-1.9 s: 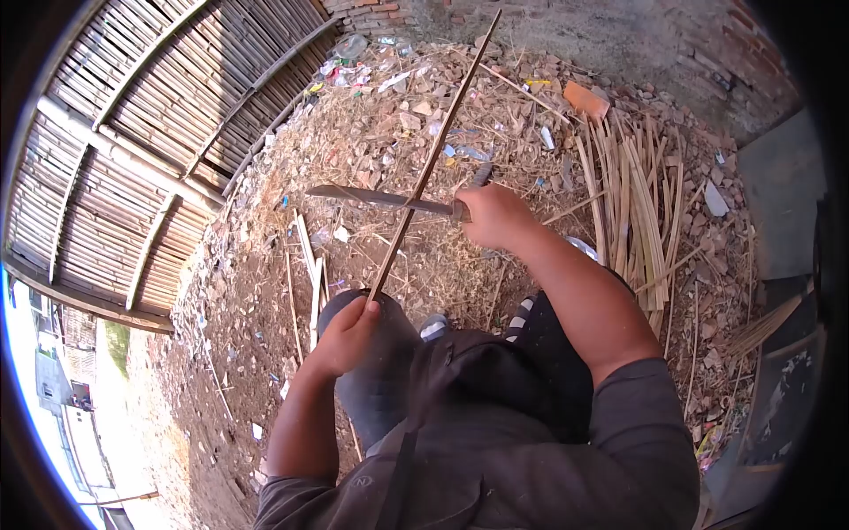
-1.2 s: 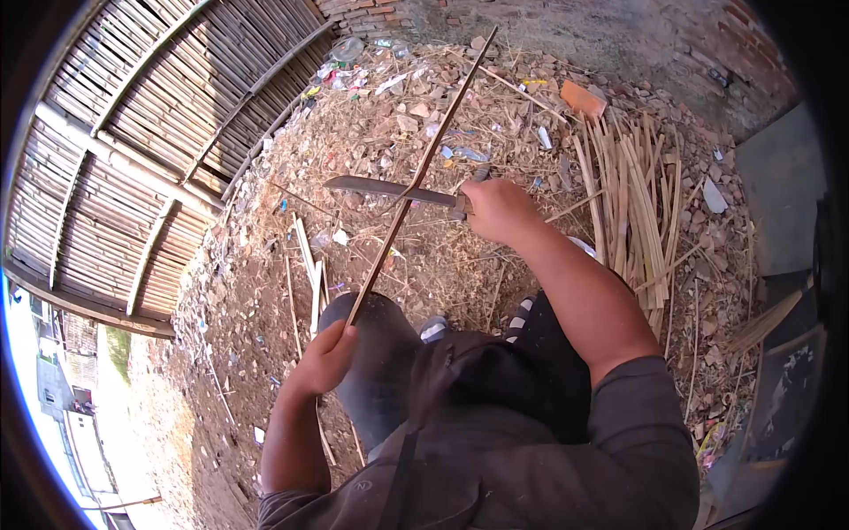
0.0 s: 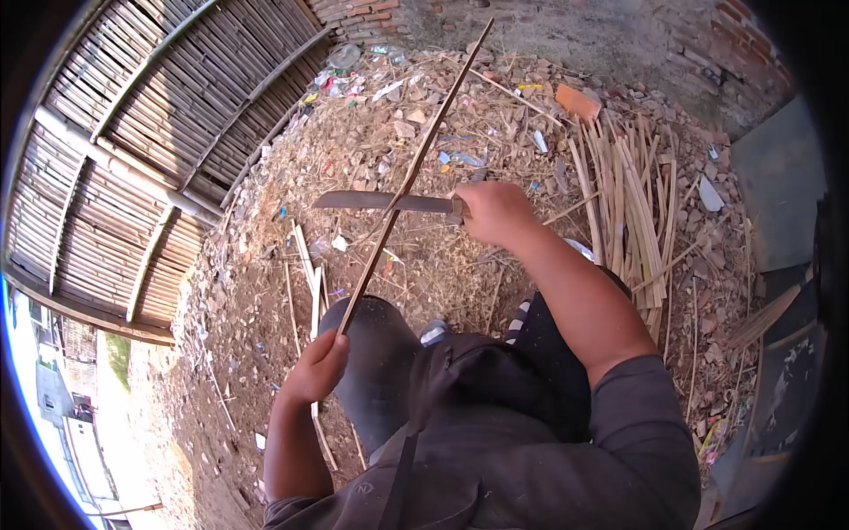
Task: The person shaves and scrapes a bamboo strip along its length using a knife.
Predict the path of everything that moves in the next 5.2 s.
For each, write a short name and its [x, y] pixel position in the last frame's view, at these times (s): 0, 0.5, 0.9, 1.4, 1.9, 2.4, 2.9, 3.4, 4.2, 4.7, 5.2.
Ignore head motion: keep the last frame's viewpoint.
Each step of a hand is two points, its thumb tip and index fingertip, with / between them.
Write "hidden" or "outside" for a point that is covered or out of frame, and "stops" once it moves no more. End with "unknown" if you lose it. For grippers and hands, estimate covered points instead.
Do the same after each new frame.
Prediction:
long knife: [401, 203] [417, 203] [387, 230] [428, 201] [389, 211] [392, 220] [425, 199] [421, 179] [406, 193] [403, 206] [386, 250]
long thin bamboo strip: [385, 236] [394, 241] [382, 243] [395, 250] [365, 247] [374, 244] [389, 252] [382, 249] [380, 240] [385, 250] [382, 263]
left hand: [344, 338]/[346, 357] [343, 348]/[338, 363] [344, 347]/[346, 363] [326, 375]/[331, 395] [319, 380]/[313, 375] [339, 363]/[336, 378] [330, 382]/[325, 397] [314, 395]/[317, 408] [339, 354]/[330, 349] [336, 360]/[329, 372] [334, 371]/[330, 384]
right hand: [471, 216]/[472, 207] [481, 202]/[478, 196] [455, 231]/[450, 222] [486, 212]/[486, 202] [457, 218]/[466, 207] [457, 234]/[464, 220] [483, 215]/[485, 209] [478, 207]/[481, 198] [472, 209]/[479, 200] [466, 218]/[472, 205] [452, 247]/[451, 237]

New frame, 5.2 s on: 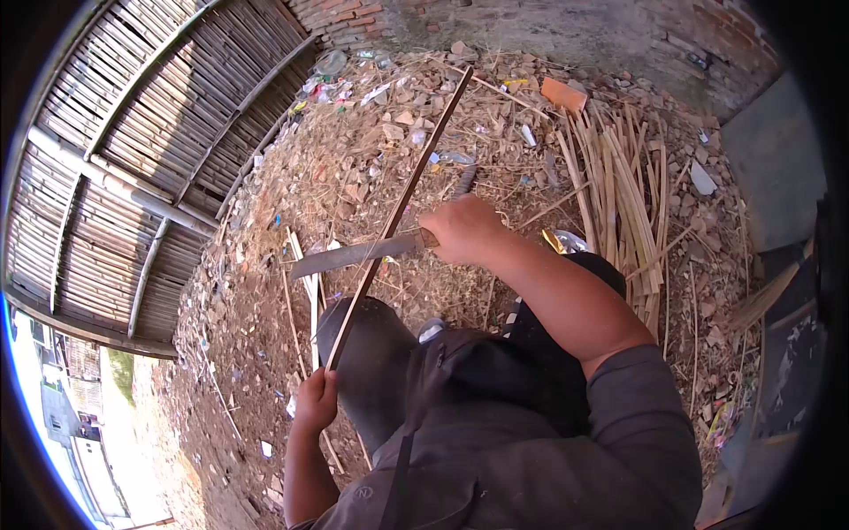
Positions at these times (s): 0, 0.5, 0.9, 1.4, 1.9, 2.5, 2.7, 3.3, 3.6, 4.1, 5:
long knife: [377, 249] [404, 192] [441, 180] [386, 241] [421, 171] [392, 231] [481, 144] [443, 134] [371, 242] [373, 257] [392, 205]
long thin bamboo strip: [374, 262] [367, 268] [363, 285] [364, 287] [345, 290] [350, 278] [341, 312] [329, 276] [341, 263] [368, 275] [364, 313]
left hand: [332, 371]/[329, 385] [312, 395]/[312, 411] [293, 411]/[294, 423] [303, 410]/[302, 427] [291, 427]/[291, 443] [295, 413]/[297, 428] [283, 436]/[283, 450] [305, 391]/[306, 407] [320, 354]/[320, 371] [336, 364]/[334, 373] [325, 397]/[322, 407]
right hand: [441, 242]/[440, 233] [468, 209]/[464, 203] [501, 188]/[499, 183] [449, 225]/[446, 216] [481, 199]/[483, 191] [459, 221]/[458, 214] [516, 178]/[519, 171] [485, 182]/[492, 176] [441, 243]/[440, 231] [440, 250]/[443, 238] [443, 235]/[445, 228]

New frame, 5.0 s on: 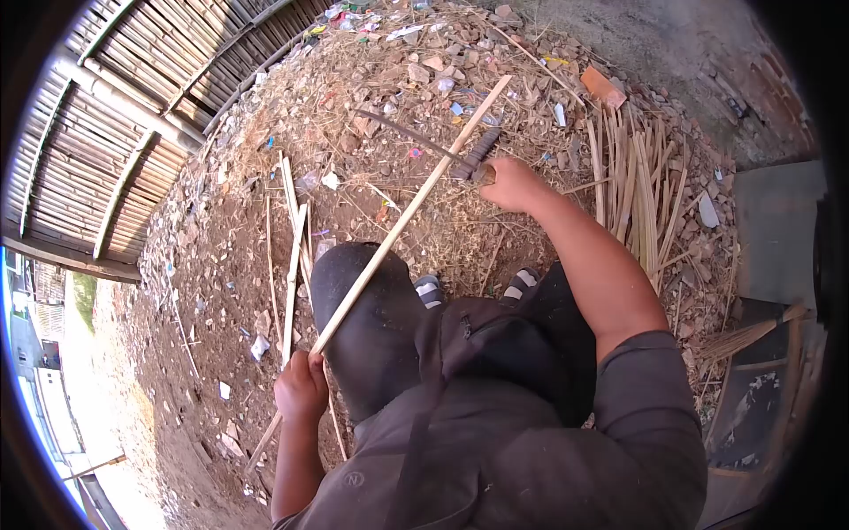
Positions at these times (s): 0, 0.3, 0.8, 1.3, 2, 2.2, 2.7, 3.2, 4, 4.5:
long knife: [432, 146] [415, 177] [392, 207] [396, 207] [404, 178] [397, 190] [422, 161] [424, 168] [441, 153] [432, 157]
long thin bamboo strip: [374, 261] [373, 265] [365, 256] [366, 257] [367, 261] [366, 262] [368, 261] [357, 267] [356, 272] [351, 274]
left hand: [316, 355]/[310, 365] [314, 349]/[307, 363] [313, 354]/[308, 367] [314, 360]/[308, 371] [319, 357]/[313, 369] [320, 352]/[312, 364] [317, 362]/[311, 370] [304, 370]/[300, 375] [290, 377]/[287, 386] [283, 386]/[276, 398]
right hand: [483, 192]/[484, 185] [473, 212]/[472, 201] [464, 229]/[464, 218] [461, 230]/[460, 224] [467, 220]/[465, 209] [465, 216]/[468, 207] [480, 201]/[478, 195] [489, 198]/[491, 190] [508, 183]/[509, 177] [498, 190]/[498, 182]

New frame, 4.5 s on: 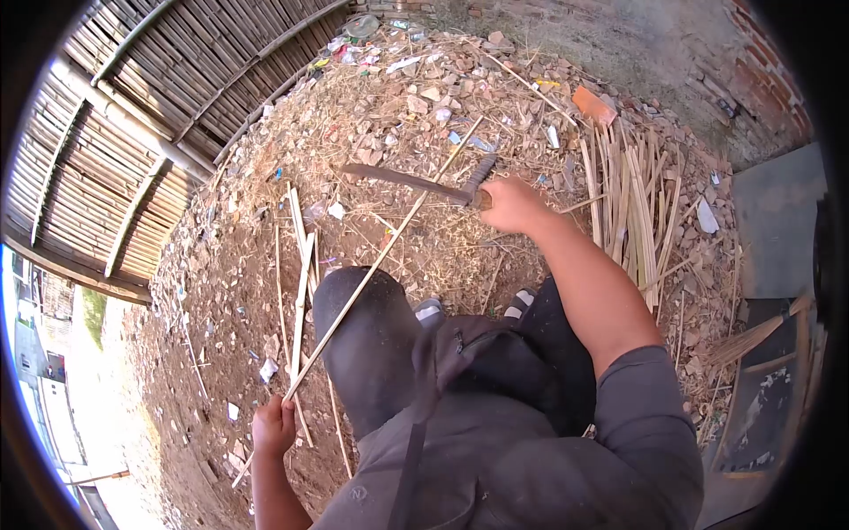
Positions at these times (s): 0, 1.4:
long knife: [424, 184] [439, 196]
long thin bamboo strip: [354, 295] [353, 315]
left hand: [289, 399]/[281, 411] [278, 413]/[273, 422]
right hand: [487, 212]/[487, 205] [502, 200]/[500, 190]

